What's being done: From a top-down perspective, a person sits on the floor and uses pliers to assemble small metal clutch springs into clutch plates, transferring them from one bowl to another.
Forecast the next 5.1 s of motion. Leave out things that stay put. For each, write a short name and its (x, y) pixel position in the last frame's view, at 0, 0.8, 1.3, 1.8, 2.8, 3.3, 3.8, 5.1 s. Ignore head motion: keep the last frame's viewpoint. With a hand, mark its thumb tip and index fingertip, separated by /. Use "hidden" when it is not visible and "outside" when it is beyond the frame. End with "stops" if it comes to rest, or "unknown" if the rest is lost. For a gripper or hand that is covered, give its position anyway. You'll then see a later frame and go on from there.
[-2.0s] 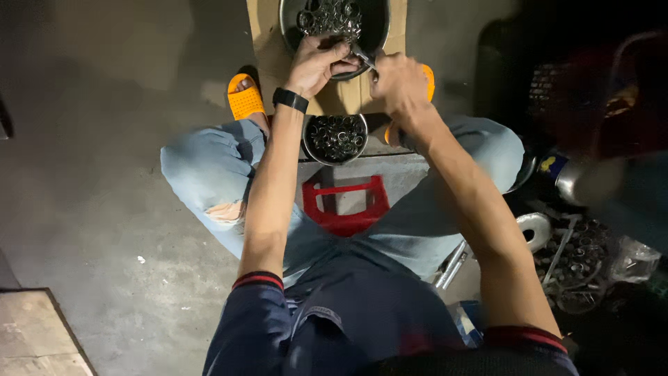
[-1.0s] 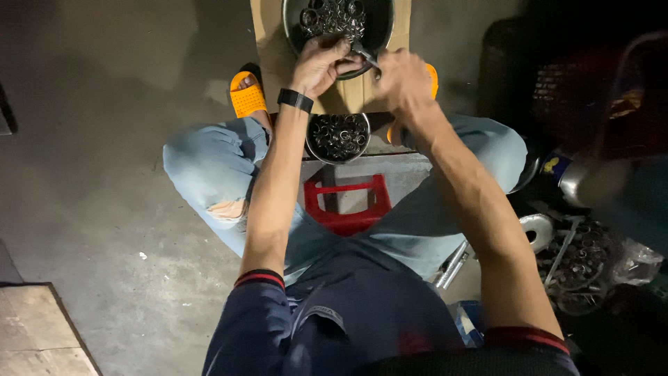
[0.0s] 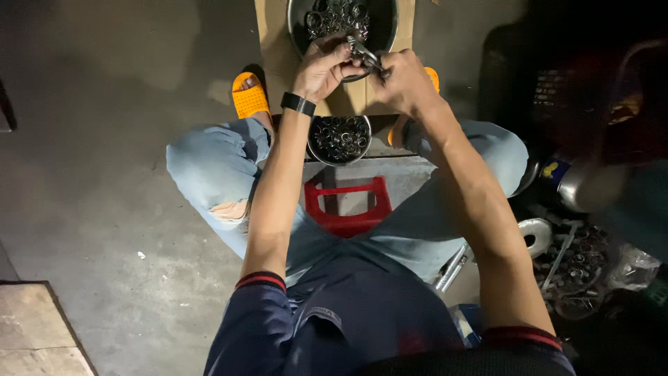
metal pliers: (372, 60) (372, 59) (371, 60) (373, 59) (374, 60) (372, 60) (370, 61) (485, 19)
left hand: (346, 50)/(352, 37) (346, 47)/(352, 34) (351, 47)/(355, 45) (347, 50)/(354, 34) (347, 45)/(353, 39) (346, 48)/(354, 35) (345, 53)/(348, 33) (330, 48)/(332, 35)
right hand: (374, 71)/(389, 81) (376, 71)/(386, 79) (385, 73)/(388, 85) (374, 73)/(388, 79) (387, 67)/(388, 74) (377, 71)/(387, 78) (373, 74)/(384, 85) (471, 19)/(478, 23)

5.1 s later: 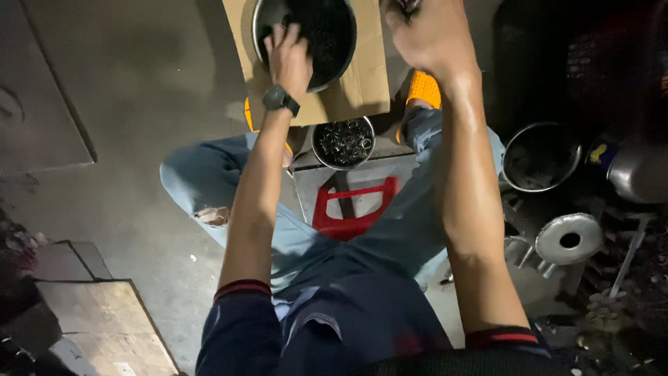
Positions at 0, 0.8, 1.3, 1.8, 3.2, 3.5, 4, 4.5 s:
metal pliers: (408, 4) hidden hidden (381, 20) (322, 43) (316, 56) (309, 54) (317, 56)
left hand: (305, 57)/(304, 44) (344, 151)/(342, 136) (346, 144)/(343, 136) (312, 67)/(334, 57) (299, 42)/(281, 21) (281, 51)/(288, 47) (285, 48)/(293, 42) (293, 52)/(300, 42)
right hand: (395, 7)/(401, 10) (393, 62)/(394, 68) (401, 51)/(422, 53) (377, 19)/(394, 23) (329, 55)/(340, 60) (319, 68)/(336, 65) (317, 66)/(330, 72) (322, 68)/(337, 67)

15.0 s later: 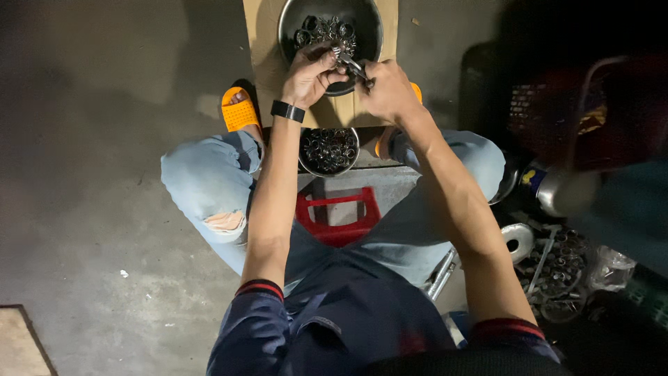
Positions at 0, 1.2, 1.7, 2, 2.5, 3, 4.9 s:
metal pliers: (358, 70) (359, 69) (358, 69) (358, 68) (417, 30) (470, 23) hidden
left hand: (333, 57)/(341, 45) (333, 58)/(337, 45) (330, 59)/(332, 42) (335, 56)/(339, 48) (341, 55)/(336, 46) (316, 58)/(315, 49) (325, 175)/(327, 174)
right hand: (360, 81)/(368, 86) (362, 80)/(367, 84) (361, 82)/(364, 83) (363, 79)/(373, 79) (411, 41)/(430, 50) (456, 20)/(463, 23) unknown

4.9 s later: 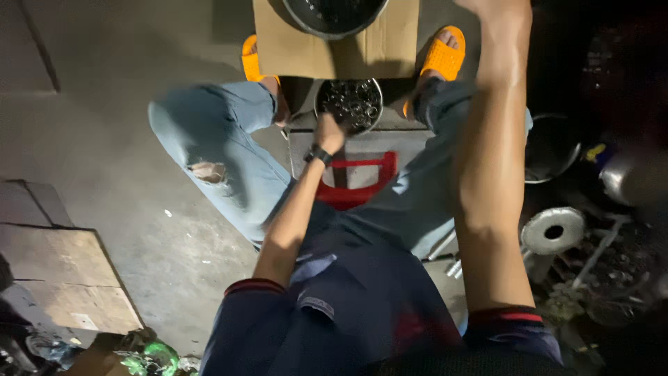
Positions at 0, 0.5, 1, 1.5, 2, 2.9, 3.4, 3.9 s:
metal pliers: hidden hidden outside outside outside (344, 5) stops
left hand: (339, 128)/(341, 128) outside outside (322, 1)/outside outside outside stops

